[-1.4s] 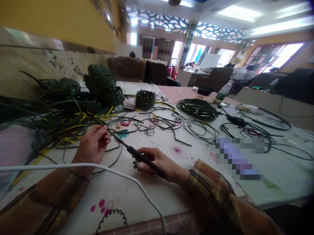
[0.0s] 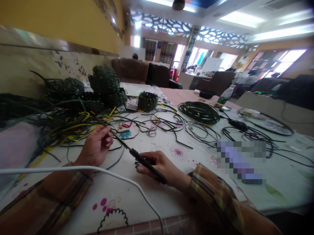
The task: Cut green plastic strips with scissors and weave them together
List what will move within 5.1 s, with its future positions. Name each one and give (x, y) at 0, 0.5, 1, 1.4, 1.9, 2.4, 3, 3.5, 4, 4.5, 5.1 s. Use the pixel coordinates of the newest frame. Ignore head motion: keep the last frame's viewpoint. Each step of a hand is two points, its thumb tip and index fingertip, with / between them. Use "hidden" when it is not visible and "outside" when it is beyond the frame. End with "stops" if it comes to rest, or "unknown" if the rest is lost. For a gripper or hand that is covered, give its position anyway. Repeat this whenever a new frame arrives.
right hand: (135, 171)/(143, 171) (135, 172)/(137, 165) (134, 174)/(143, 171) (136, 174)/(135, 164) (137, 169)/(135, 162) (137, 170)/(135, 162) (136, 171)/(139, 169) (137, 172)/(136, 165) (136, 172)/(143, 171) (136, 173)/(137, 167) (135, 172)/(137, 168)

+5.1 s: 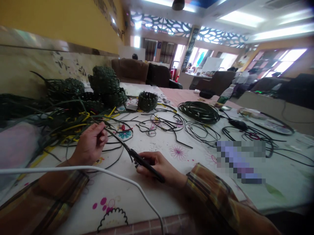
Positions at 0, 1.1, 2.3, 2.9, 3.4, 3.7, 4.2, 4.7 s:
right hand: (135, 171)/(137, 167) (136, 173)/(135, 165) (137, 172)/(138, 164) (137, 173)/(138, 166) (138, 171)/(138, 167) (137, 173)/(143, 171) (137, 177)/(138, 167) (139, 176)/(137, 165)

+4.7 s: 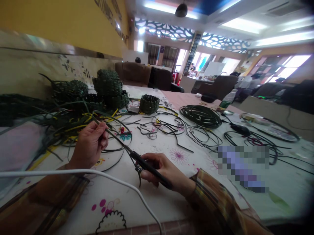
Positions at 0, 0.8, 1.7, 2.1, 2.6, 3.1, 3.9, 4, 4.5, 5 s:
long green plastic strip: (106, 129) (104, 127) (110, 131) (109, 131) (109, 131) (107, 129) (109, 132) (108, 129) (112, 133) (109, 132)
left hand: (109, 122)/(106, 129) (105, 123)/(104, 128) (111, 127)/(108, 131) (111, 127)/(105, 132) (113, 128)/(106, 134) (111, 126)/(105, 131) (112, 127)/(105, 132) (112, 127)/(105, 132) (115, 129)/(109, 135) (111, 128)/(106, 133)
right hand: (139, 178)/(138, 168) (137, 181)/(141, 174) (136, 177)/(141, 174) (136, 176)/(137, 168) (136, 177)/(138, 171) (136, 177)/(138, 171) (136, 177)/(141, 175) (136, 175)/(138, 171) stops

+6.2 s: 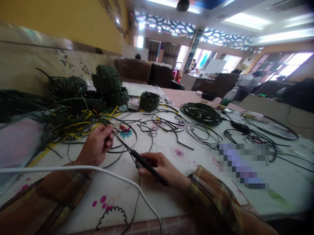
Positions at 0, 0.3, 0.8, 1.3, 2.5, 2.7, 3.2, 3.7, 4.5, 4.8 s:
right hand: (137, 175)/(138, 168) (136, 174)/(143, 173) (137, 175)/(137, 167) (136, 174)/(140, 170) (137, 175)/(137, 167) (136, 175)/(140, 171) (136, 175)/(137, 166) (136, 175)/(140, 171) (136, 177)/(139, 171) (136, 176)/(136, 167)

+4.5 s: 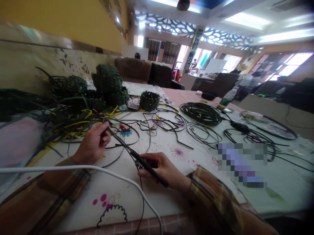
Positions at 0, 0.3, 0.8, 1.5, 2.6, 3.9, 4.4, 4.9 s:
right hand: (136, 176)/(139, 170) (136, 175)/(136, 166) (136, 176)/(142, 172) (137, 177)/(144, 173) (136, 175)/(136, 165) (137, 175)/(139, 170) (138, 175)/(135, 163) (138, 174)/(137, 168)

